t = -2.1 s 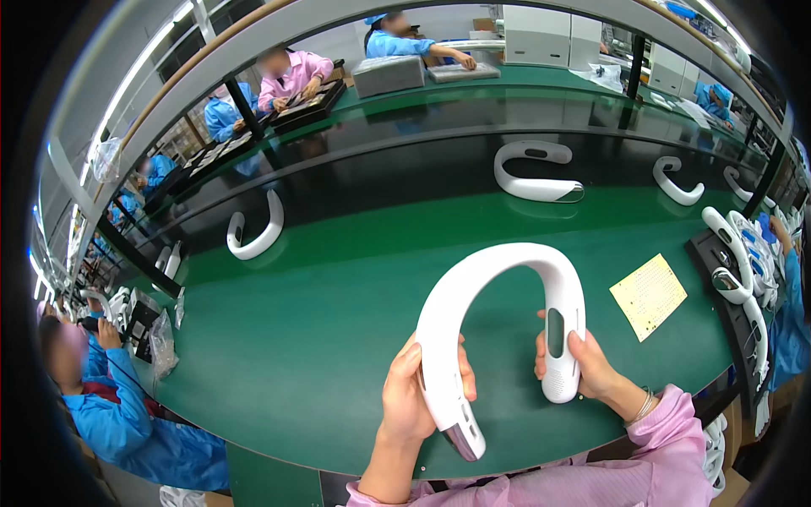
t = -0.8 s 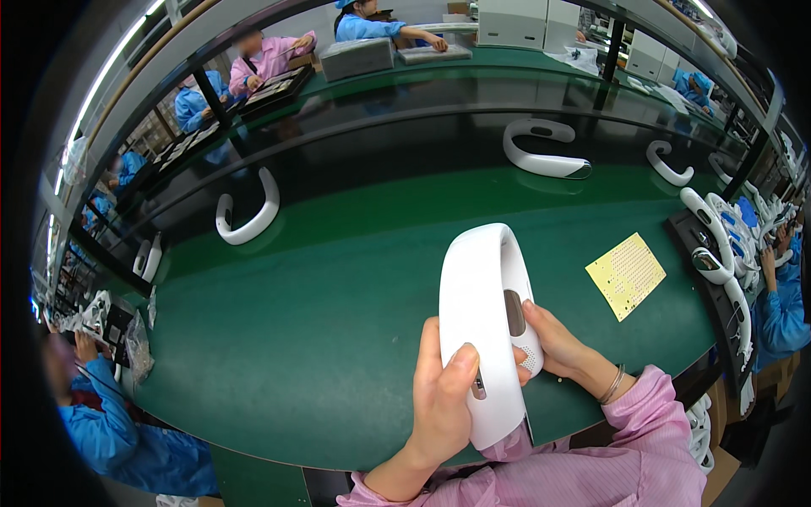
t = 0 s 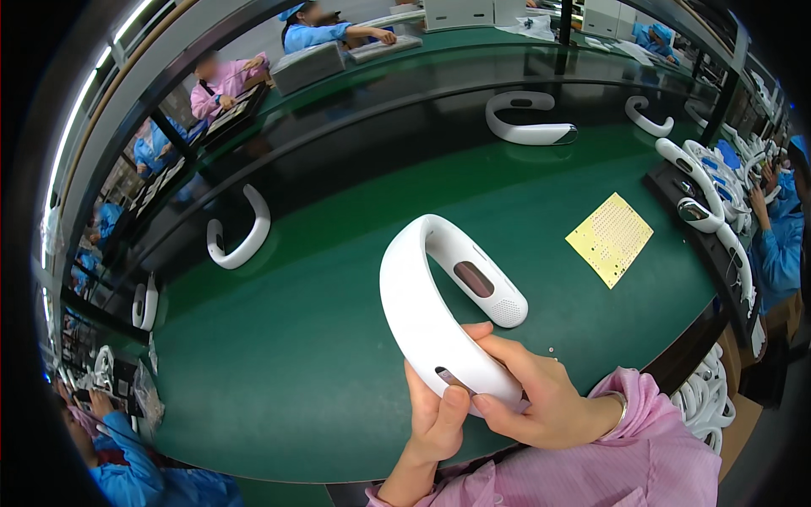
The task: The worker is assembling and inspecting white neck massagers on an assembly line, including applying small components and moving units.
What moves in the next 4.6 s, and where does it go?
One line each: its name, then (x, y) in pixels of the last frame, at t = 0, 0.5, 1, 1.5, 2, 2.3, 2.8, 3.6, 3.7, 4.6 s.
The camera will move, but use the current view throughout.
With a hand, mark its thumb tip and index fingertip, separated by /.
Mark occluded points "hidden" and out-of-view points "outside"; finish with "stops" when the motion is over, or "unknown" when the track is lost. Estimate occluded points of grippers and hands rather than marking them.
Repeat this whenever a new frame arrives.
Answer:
white neck massager: (412, 241) (409, 243) (414, 240) (414, 244) (411, 241) (413, 243) (418, 241) (408, 240) (407, 240) (429, 257)
left hand: (461, 392)/(445, 321) (463, 388)/(439, 332) (461, 389)/(442, 325) (469, 392)/(449, 339) (447, 388)/(436, 326) (458, 392)/(436, 340) (459, 395)/(436, 334) (393, 371)/(436, 314) (421, 377)/(433, 314) (408, 329)/(412, 309)
right hand: (475, 408)/(474, 343) (470, 401)/(471, 344) (477, 399)/(473, 344) (476, 403)/(473, 348) (475, 401)/(470, 347) (471, 403)/(471, 349) (471, 403)/(472, 347) (480, 391)/(461, 336) (479, 388)/(458, 341) (509, 330)/(462, 329)

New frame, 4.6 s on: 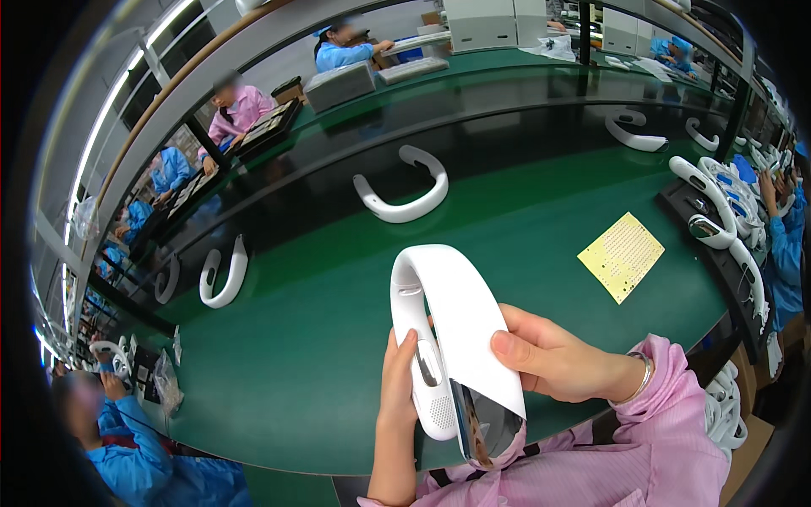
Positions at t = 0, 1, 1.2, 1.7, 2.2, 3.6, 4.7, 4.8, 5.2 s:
white neck massager: (433, 266) (456, 363) (457, 405) (401, 346) (311, 303) (316, 216) stops
white neck massager: (408, 212) (408, 212) (408, 212) (408, 212) (408, 212) (434, 298) (384, 267) (384, 268) (378, 273)
left hand: (413, 331)/(419, 315) (385, 364)/(376, 329) (340, 325)/(381, 323) (337, 324)/(371, 312) (355, 332)/(347, 320) (427, 353)/(392, 303) (373, 368)/(409, 334) (374, 369)/(409, 333) (366, 372)/(400, 336)
right hand: (493, 328)/(456, 329) (521, 274)/(515, 254) (501, 244)/(485, 275) (455, 257)/(463, 251) (458, 398)/(442, 365) (465, 349)/(440, 314) (485, 295)/(456, 319) (483, 297)/(454, 324) (481, 298)/(453, 326)

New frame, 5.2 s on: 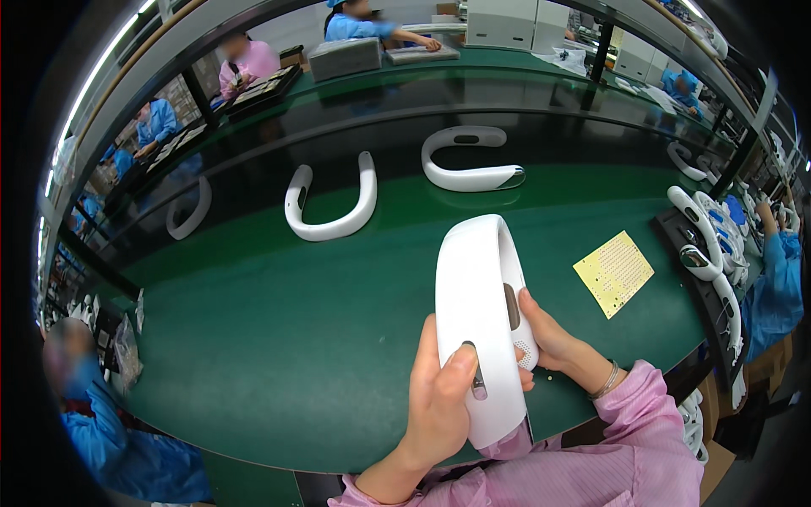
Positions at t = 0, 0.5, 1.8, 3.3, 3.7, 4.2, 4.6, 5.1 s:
white neck massager: (475, 238) (482, 230) (513, 286) (310, 302) (289, 293) (309, 186) stops
white neck massager: (324, 232) (324, 232) (324, 232) (324, 232) (324, 232) (482, 199) (520, 243) (411, 213)
left hand: (464, 345)/(471, 310) (385, 360)/(415, 323) (444, 401)/(409, 326) (352, 328)/(350, 311) (326, 318)/(323, 300) (327, 318)/(346, 311) (416, 348)/(374, 299) (341, 331)/(380, 310)
right hand: (524, 284)/(483, 310) (537, 290)/(501, 294) (557, 283)/(568, 246) (469, 401)/(456, 371) (443, 368)/(428, 350) (455, 202)/(461, 174) (508, 288)/(496, 259) (520, 292)/(490, 290)

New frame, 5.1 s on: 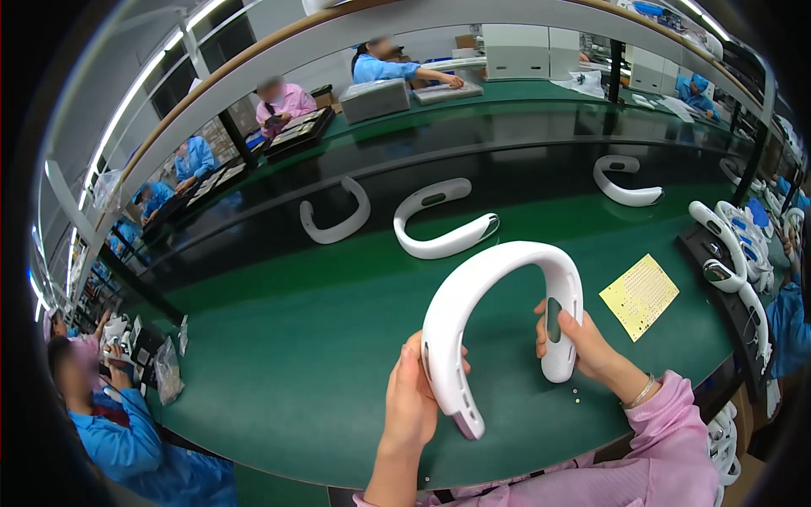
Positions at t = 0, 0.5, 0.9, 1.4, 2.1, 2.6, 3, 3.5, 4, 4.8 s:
white neck massager: (501, 256) (483, 274) (480, 289) (483, 289) (427, 300) (431, 310) (521, 311) (506, 340) (480, 415) (353, 311)
left hand: (420, 349)/(448, 334) (445, 349)/(480, 329) (468, 351)/(493, 337) (472, 361)/(493, 345) (422, 349)/(403, 328) (443, 355)/(444, 337) (430, 378)/(457, 340) (450, 394)/(422, 346) (368, 338)/(415, 348) (390, 350)/(381, 337)
right hand: (563, 314)/(537, 316) (540, 318)/(519, 341) (527, 326)/(504, 354) (530, 326)/(505, 352) (552, 375)/(521, 324) (518, 397)/(488, 336) (560, 333)/(565, 291) (547, 318)/(551, 282) (532, 282)/(518, 311) (515, 331)/(481, 364)

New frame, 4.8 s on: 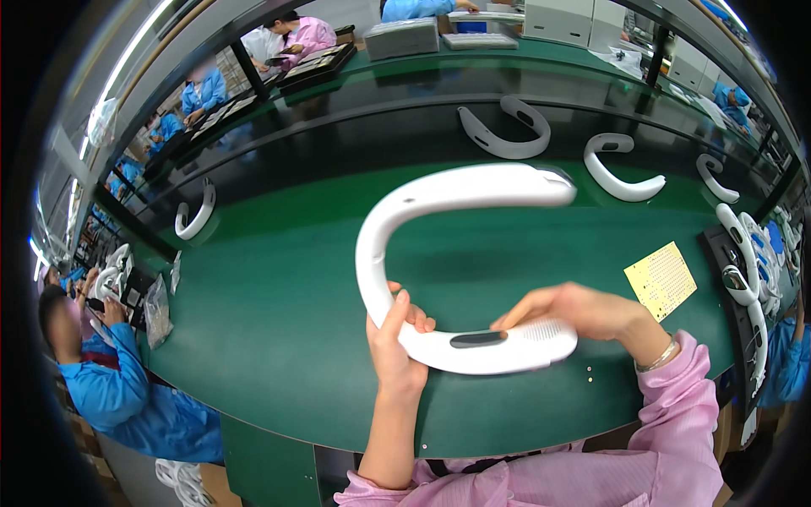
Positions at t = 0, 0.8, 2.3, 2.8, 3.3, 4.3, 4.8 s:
white neck massager: (371, 253) (329, 149) (606, 143) stops
white neck massager: (513, 150) (513, 150) (500, 225) (480, 236) (474, 241) (482, 238) (476, 232)
yellow sticker sheet: (660, 279) (660, 279) (660, 279) (660, 279) (660, 279) (660, 279) (629, 304)
left hand: (407, 303)/(397, 286) (387, 293)/(378, 271) (428, 316)/(470, 301) (438, 343)/(481, 283) (443, 325)/(480, 276) (425, 362)/(423, 271) (432, 364)/(432, 271)
right hand: (557, 298)/(511, 330) (434, 228)/(411, 206) (568, 295)/(538, 304) (553, 299)/(519, 320) (541, 304)/(511, 330) (652, 345)/(657, 330) (658, 305)/(670, 298)

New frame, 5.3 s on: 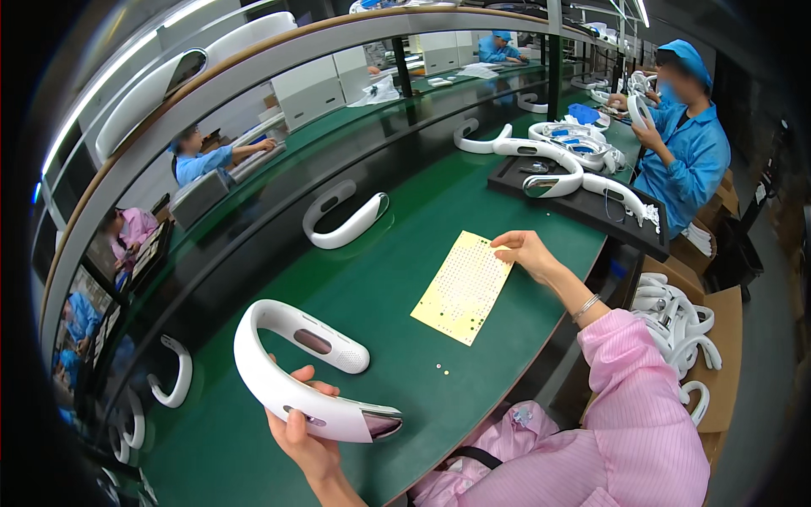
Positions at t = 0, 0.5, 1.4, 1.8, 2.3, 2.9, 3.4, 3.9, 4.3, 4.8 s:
white neck massager: (250, 332) (251, 324) (259, 326) (266, 331) (279, 327) (270, 327) (270, 323) (269, 322) (267, 323) (281, 313)
yellow sticker sheet: (463, 286) (449, 281) (456, 288) (440, 292) (440, 292) (452, 294) (449, 293) (448, 294) (447, 300) (451, 290)
left hand: (294, 406)/(271, 361) (296, 411)/(269, 366) (304, 405)/(285, 360) (307, 407)/(313, 369) (310, 410)/(308, 359) (318, 401)/(315, 372) (321, 401)/(298, 363) (319, 397)/(300, 365) (312, 399)/(308, 371) (309, 389)/(333, 352)
right hand: (497, 256)/(494, 248) (484, 258)/(482, 250) (489, 254)/(486, 243) (474, 271)/(466, 266) (410, 463)/(383, 421) (483, 274)/(495, 258) (477, 259)/(480, 247) (479, 256)/(488, 247) (475, 264)/(471, 260) (479, 256)/(479, 250)

